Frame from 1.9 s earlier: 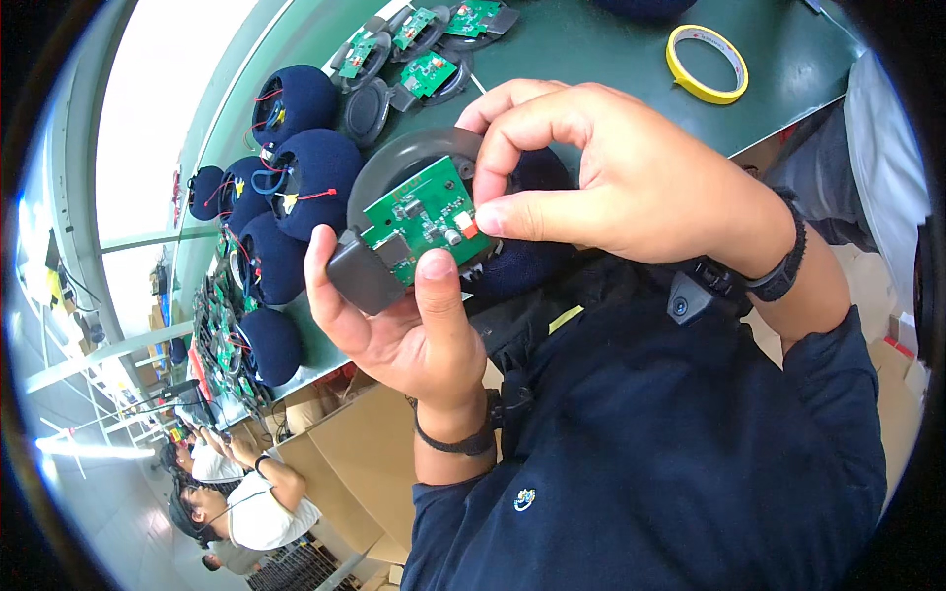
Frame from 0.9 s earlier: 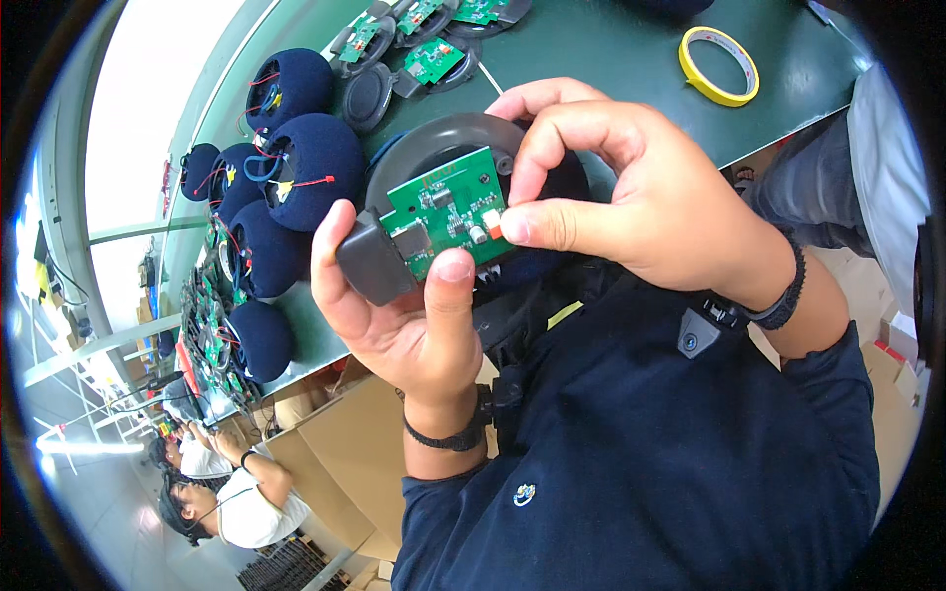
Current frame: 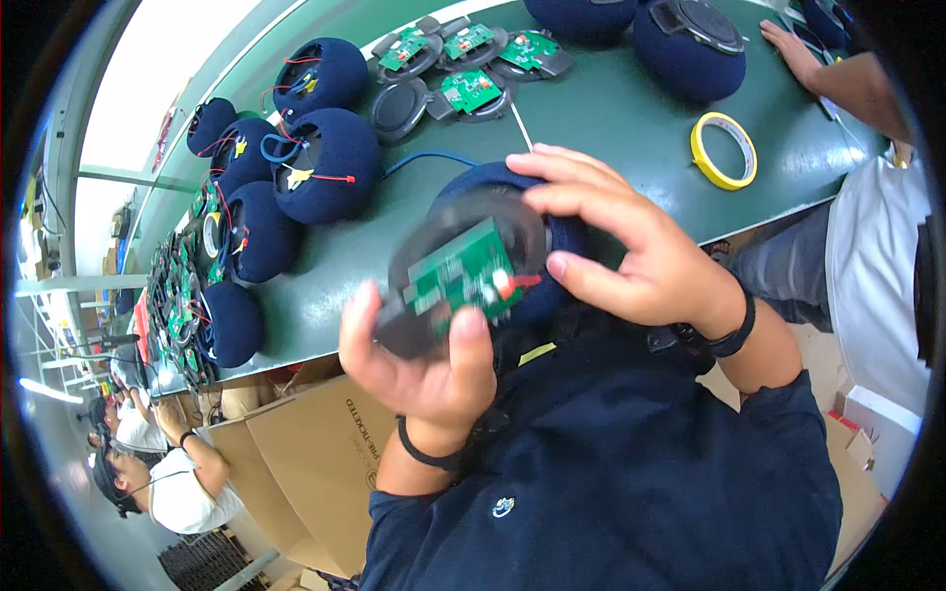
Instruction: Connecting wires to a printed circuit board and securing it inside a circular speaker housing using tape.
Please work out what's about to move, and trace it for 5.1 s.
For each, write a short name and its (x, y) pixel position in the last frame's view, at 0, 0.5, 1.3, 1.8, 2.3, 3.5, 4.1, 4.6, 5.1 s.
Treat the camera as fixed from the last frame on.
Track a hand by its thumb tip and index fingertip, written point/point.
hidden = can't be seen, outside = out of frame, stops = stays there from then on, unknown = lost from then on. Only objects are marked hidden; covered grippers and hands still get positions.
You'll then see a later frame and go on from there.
green circuit board on round black cover: (461, 272) (546, 364) (447, 270) (437, 271) (438, 263) (432, 254) (554, 135) (586, 156) (601, 158)
navy fabric round speaker housing: (517, 229) (526, 253) (526, 253) (526, 253) (526, 253) (526, 253) (510, 252) (507, 243) (507, 243)
short blue cord: hidden (449, 259) (449, 259) (449, 259) (449, 259) (449, 259) (449, 259) (421, 193) (370, 265)
left hand: (472, 316)/(348, 283) (538, 396)/(507, 415) (444, 299)/(359, 264) (431, 293)/(339, 260) (451, 291)/(363, 256) (441, 297)/(372, 237) (474, 276)/(463, 218) (420, 148)/(425, 162) (417, 254)/(419, 219)
right hand: (562, 261)/(528, 205) (487, 243)/(466, 216) (475, 163)/(463, 163) (511, 266)/(512, 253) (518, 261)/(530, 236) (524, 258)/(496, 179) (574, 165)/(564, 98) (599, 196)/(615, 126) (619, 190)/(620, 105)

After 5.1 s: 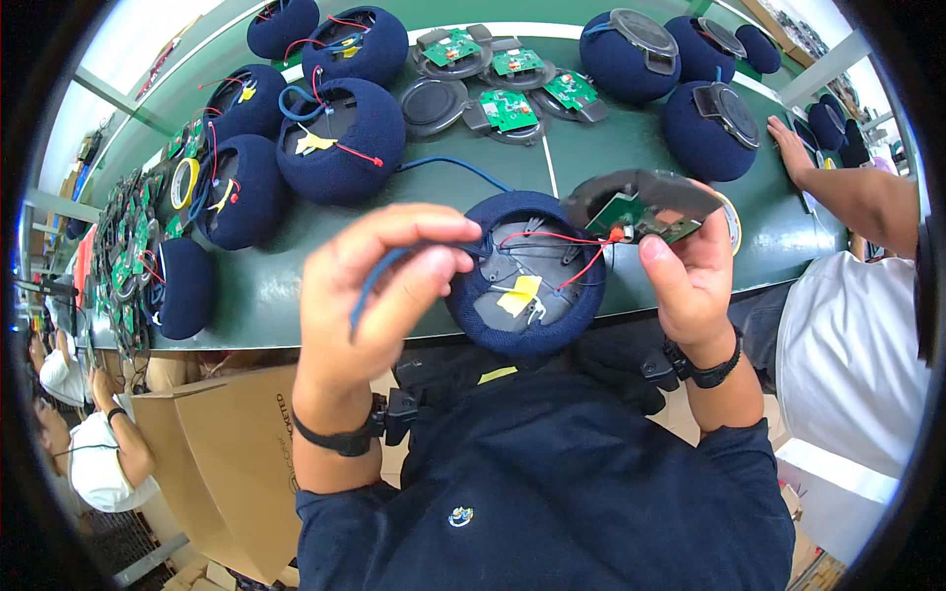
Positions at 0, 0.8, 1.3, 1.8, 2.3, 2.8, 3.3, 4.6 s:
green circuit board on round black cover: (641, 211) (612, 169) (613, 174) (613, 174) (613, 174) (613, 174) (613, 174) (541, 169)
short blue cord: (392, 259) (430, 307) (528, 336) (543, 334) (537, 333) (519, 353) (546, 346) hidden
left hand: (447, 258)/(455, 223) (400, 280)/(418, 238) (480, 331)/(482, 318) (504, 355)/(502, 350) (522, 352)/(532, 330) (525, 349)/(528, 319) (527, 356)/(534, 335) (440, 268)/(435, 258)
right hand: (643, 242)/(661, 169) (614, 206)/(638, 120) (568, 353)/(538, 315) (577, 341)/(555, 307) (564, 343)/(546, 334) (565, 352)/(559, 335) (573, 356)/(566, 337) (535, 331)/(537, 213)

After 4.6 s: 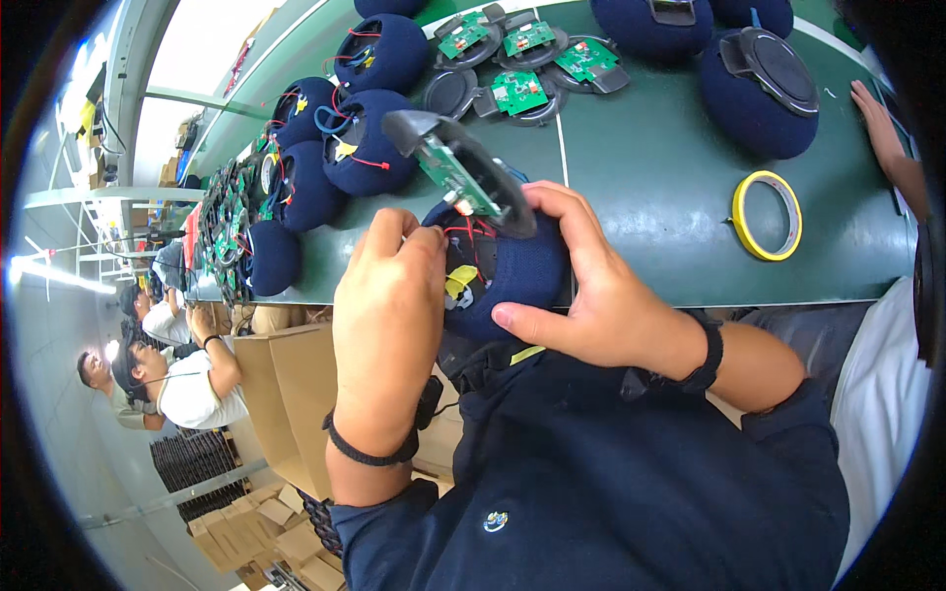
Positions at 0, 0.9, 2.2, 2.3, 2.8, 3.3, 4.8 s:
green circuit board on round black cover: (467, 176) (494, 187) (531, 187) (531, 189) (530, 191) (537, 193) (481, 214)
navy fabric round speaker housing: (495, 266) (493, 274) (490, 270) (486, 270) (483, 271) (480, 270) (465, 260)
short blue cord: hidden hidden (432, 245) (432, 255) (424, 262) (422, 246) (453, 337)
left hand: (437, 253)/(433, 244) (435, 246)/(420, 241) (460, 236)/(446, 206) (456, 239)/(441, 204) (445, 246)/(430, 212) (451, 229)/(433, 203) (461, 340)/(447, 324)
right hand: (511, 317)/(525, 202) (522, 321)/(537, 198) (533, 332)/(564, 197) (535, 335)/(565, 196) (536, 346)/(563, 201) (535, 344)/(566, 197) (514, 358)/(488, 300)

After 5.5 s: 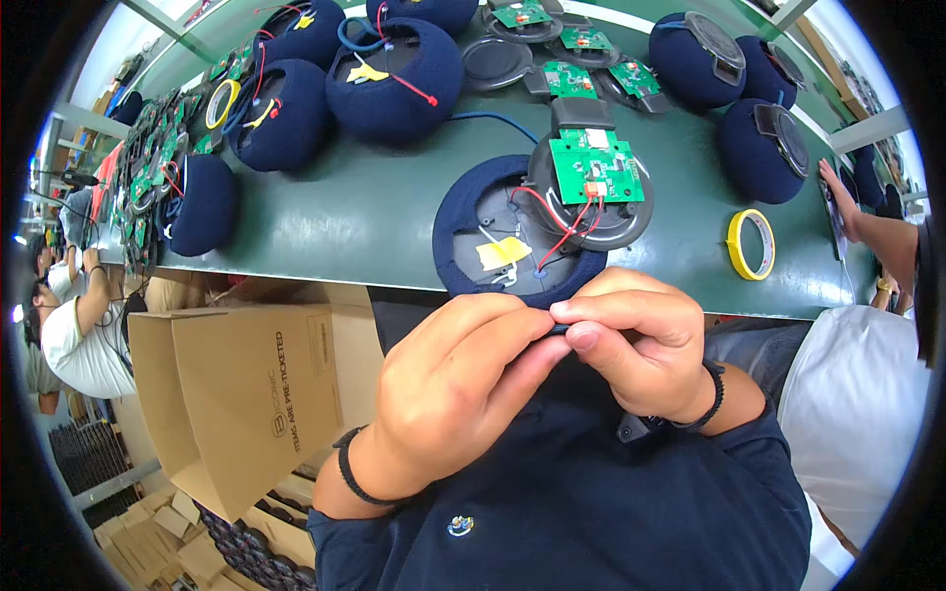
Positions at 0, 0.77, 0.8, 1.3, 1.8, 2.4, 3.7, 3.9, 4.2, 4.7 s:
navy fabric round speaker housing: (513, 236) (513, 236) (513, 236) (513, 236) (513, 236) (525, 268) (501, 239) stops
short blue cord: (560, 328) (565, 309) (564, 307) hidden hidden hidden (483, 136) (487, 137) (497, 142) (489, 148)
left hand: (546, 341)/(541, 315) (537, 317)/(529, 305) (517, 297)/(509, 286) (492, 196)/(474, 189) (491, 198)/(478, 190) (494, 209)/(479, 203) (473, 167)/(456, 114) (487, 174)/(469, 124) (494, 175)/(471, 131) (498, 180)/(491, 149)
right hand: (565, 341)/(551, 310) (576, 331)/(565, 298) (577, 323)/(566, 291) (651, 144)/(618, 125) (528, 43)/(527, 133) (513, 178)/(503, 139) (514, 177)/(495, 154) (524, 173)/(505, 148) (537, 172)/(510, 163) (518, 181)/(504, 160)

